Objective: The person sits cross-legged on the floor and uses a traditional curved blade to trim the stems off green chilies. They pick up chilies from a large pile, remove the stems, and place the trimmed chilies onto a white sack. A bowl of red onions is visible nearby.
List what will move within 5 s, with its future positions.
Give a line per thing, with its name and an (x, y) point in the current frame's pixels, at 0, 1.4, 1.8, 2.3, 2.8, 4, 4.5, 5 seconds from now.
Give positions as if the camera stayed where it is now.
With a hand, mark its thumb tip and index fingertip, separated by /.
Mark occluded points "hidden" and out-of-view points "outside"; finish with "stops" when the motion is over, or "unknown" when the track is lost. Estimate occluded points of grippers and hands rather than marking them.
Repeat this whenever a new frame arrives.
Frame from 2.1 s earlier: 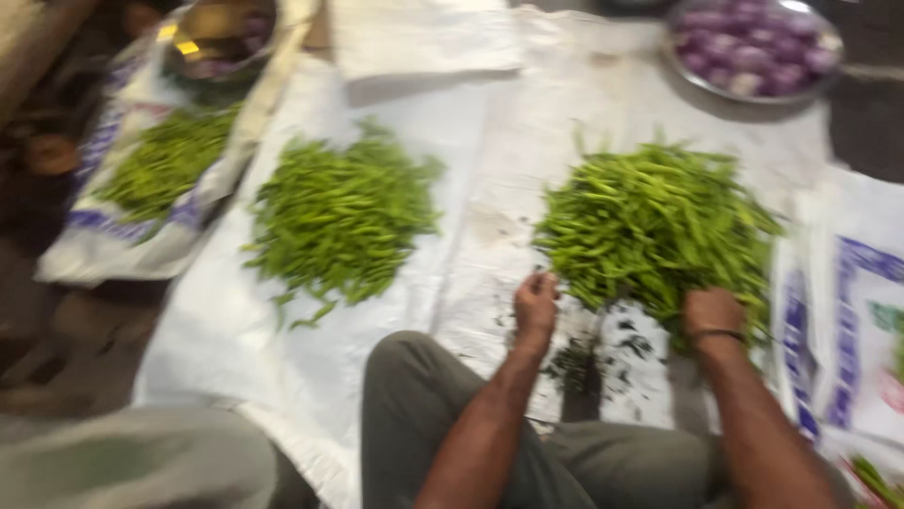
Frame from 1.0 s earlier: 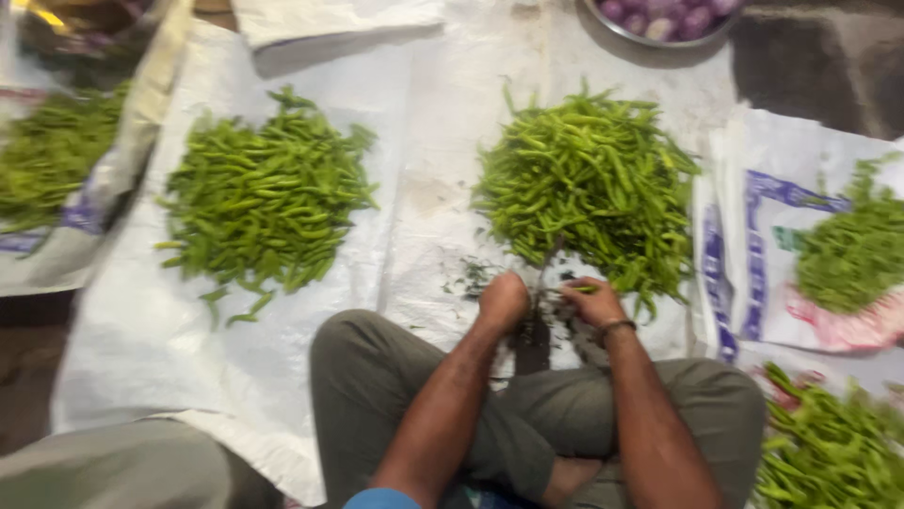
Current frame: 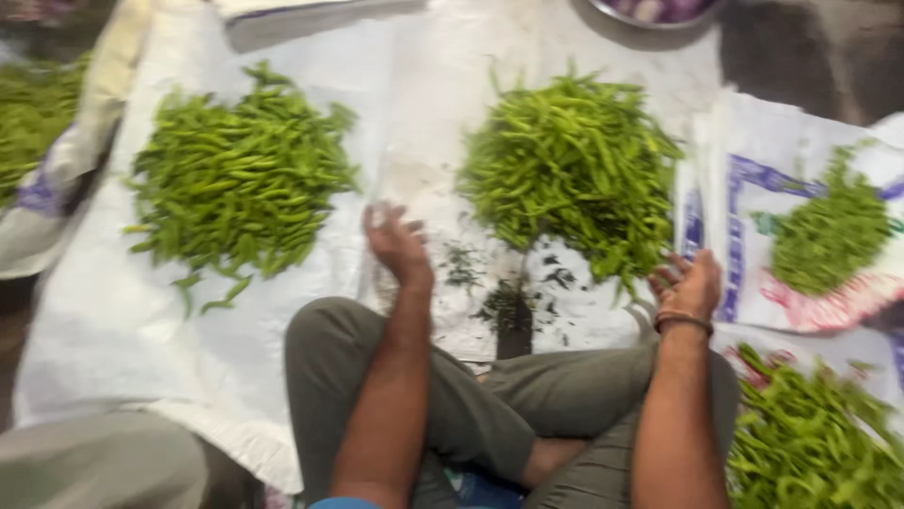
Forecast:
left hand: (407, 220)/(403, 215) (505, 281)/(490, 284) (510, 285)/(496, 284) (519, 266)/(512, 266) (517, 277)/(513, 282) (484, 241)/(478, 238) (506, 269)/(504, 267) (502, 265)/(502, 265)
right hand: (674, 257)/(668, 257) (634, 266)/(631, 267) (597, 274)/(610, 274) (556, 275)/(553, 269) (552, 278)/(552, 276) (613, 276)/(624, 274) (601, 277)/(612, 280) (589, 275)/(589, 270)

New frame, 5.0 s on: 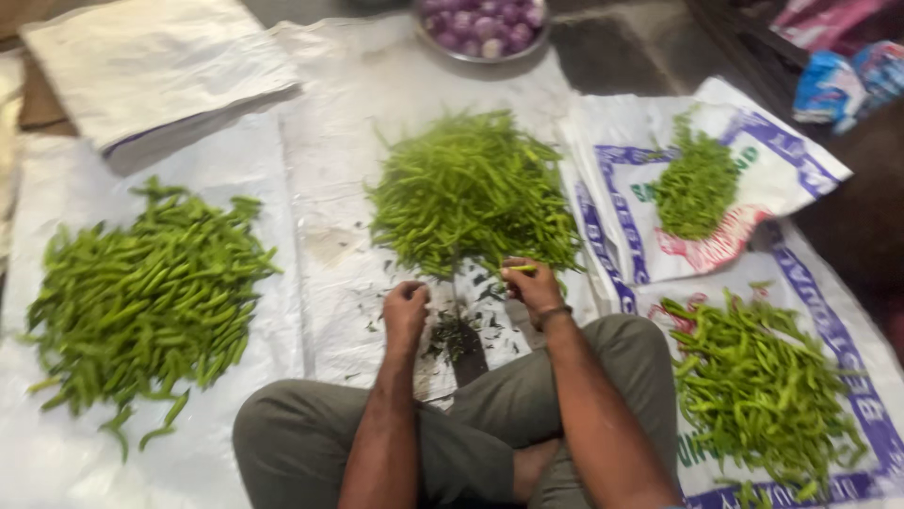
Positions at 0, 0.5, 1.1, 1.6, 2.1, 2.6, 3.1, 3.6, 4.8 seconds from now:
green chili: (520, 269) (480, 282) (452, 296) (460, 306) hidden hidden hidden hidden hidden
green chili: hidden hidden hidden hidden hidden (484, 288) (477, 294) (454, 297) hidden
left hand: (425, 287)/(427, 286) (445, 291)/(446, 292) (456, 299)/(455, 289) (448, 304)/(445, 307) (375, 276)/(369, 275) (427, 280)/(430, 280) (446, 299)/(445, 303) (459, 299)/(456, 289) (433, 276)/(432, 276)
right hand: (505, 273)/(504, 268) (471, 284)/(471, 282) (475, 291)/(469, 287) (473, 298)/(474, 304) (505, 275)/(514, 275) (499, 295)/(505, 295) (490, 293)/(500, 294) (470, 293)/(472, 290) (489, 278)/(489, 272)

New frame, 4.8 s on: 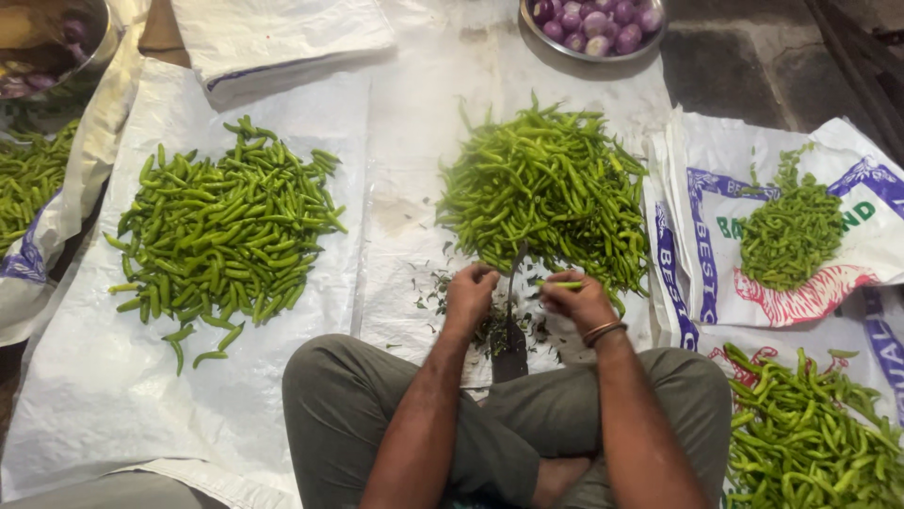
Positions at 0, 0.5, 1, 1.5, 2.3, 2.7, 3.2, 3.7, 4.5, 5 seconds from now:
green chili: (564, 286) (540, 288) (514, 297) hidden hidden hidden hidden hidden hidden hidden
left hand: (495, 274)/(493, 274) (504, 284)/(504, 286) (516, 301)/(516, 288) (473, 282)/(472, 284) (450, 252)/(449, 250) (509, 276)/(511, 278) (516, 302)/(521, 302) (499, 301)/(492, 289) (510, 285)/(509, 282) (500, 293)/(500, 296)
right hand: (550, 288)/(551, 282) (526, 294)/(530, 290) (535, 291)/(530, 286) (549, 299)/(550, 299) (591, 273)/(594, 269) (554, 282)/(557, 278) (527, 311)/(530, 301) (595, 299)/(611, 303) (545, 299)/(538, 299) (540, 300)/(538, 306)

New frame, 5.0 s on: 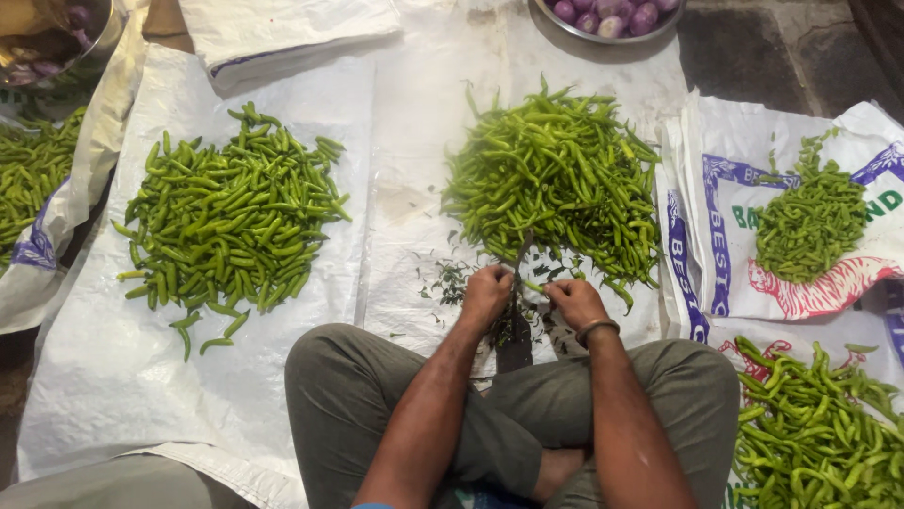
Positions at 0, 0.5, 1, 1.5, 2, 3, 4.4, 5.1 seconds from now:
green chili: (535, 287) (525, 289) (511, 279) (367, 189) hidden hidden hidden hidden
green chili: hidden hidden hidden hidden (579, 286) (554, 291) hidden hidden
left hand: (505, 279)/(505, 281) (513, 291)/(522, 280) (517, 284)/(518, 275) (401, 226)/(396, 228) (539, 294)/(536, 285) (515, 295)/(510, 294) (515, 284)/(514, 280) (544, 281)/(543, 279)
right hand: (546, 285)/(544, 291) (540, 284)/(540, 280) (537, 280)/(536, 277) (652, 261)/(654, 258) (566, 286)/(565, 285) (543, 288)/(546, 288) (591, 285)/(593, 283) (549, 287)/(552, 282)

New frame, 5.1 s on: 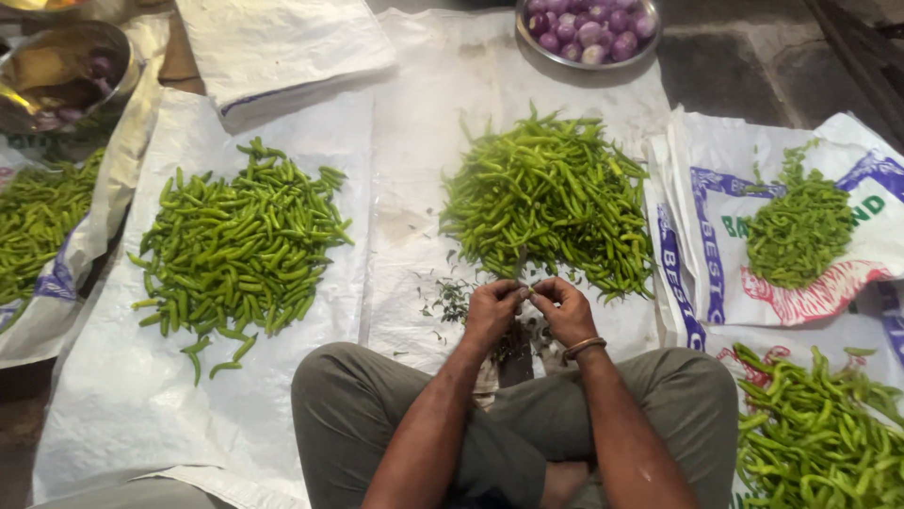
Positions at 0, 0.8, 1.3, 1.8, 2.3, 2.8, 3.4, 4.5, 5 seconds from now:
green chili: (527, 290) (610, 280) hidden hidden hidden hidden hidden hidden hidden
left hand: (528, 290)/(527, 288) (510, 286)/(512, 290) (476, 282)/(472, 277) (478, 261)/(476, 261) (478, 259)/(477, 259) (483, 256)/(480, 255) (490, 256)/(487, 258) (459, 174)/(434, 179) (552, 131)/(529, 138)
right hand: (534, 296)/(537, 291) (613, 289)/(614, 275) (676, 254)/(672, 258) (584, 258)/(604, 258) (657, 247)/(688, 237) (604, 215)/(612, 210) (653, 178)/(669, 183) (604, 112)/(608, 119) (548, 117)/(561, 127)

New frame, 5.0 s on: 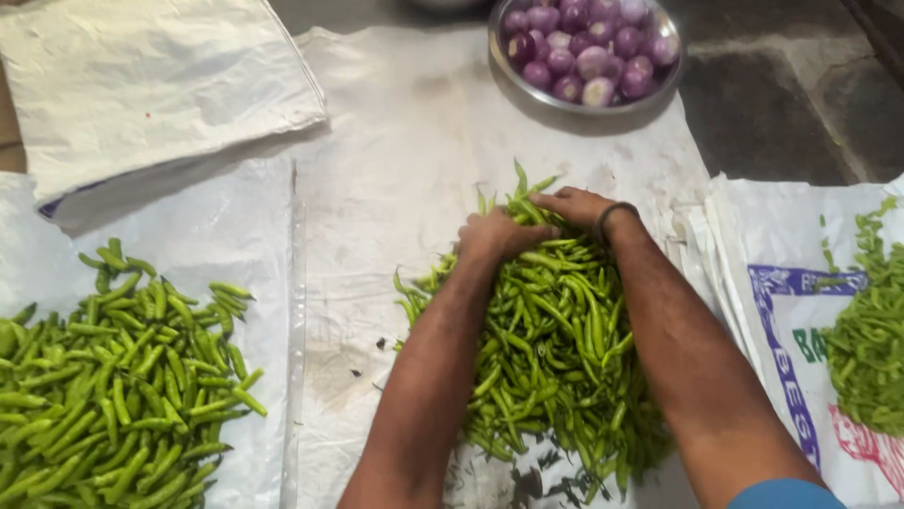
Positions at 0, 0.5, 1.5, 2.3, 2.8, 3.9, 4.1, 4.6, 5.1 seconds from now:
large pile of green chilies with stems: (537, 339) (537, 385) (535, 446) (530, 375) (542, 410) (552, 404) (552, 404) (541, 388) (516, 391)
left hand: (548, 235)/(511, 233) (578, 285)/(547, 231) (378, 453)/(402, 431) (374, 412)/(374, 408) (407, 390)/(399, 377) (453, 314)/(462, 313) (503, 251)/(486, 243) (613, 271)/(603, 259) (684, 345)/(667, 303)
right hand: (537, 203)/(553, 207) (581, 230)/(558, 221) (586, 304)/(573, 240) (473, 280)/(473, 249) (601, 455)/(581, 407) (734, 414)/(732, 396) (718, 381)/(722, 367) (688, 407)/(686, 389) (658, 380)/(654, 377)

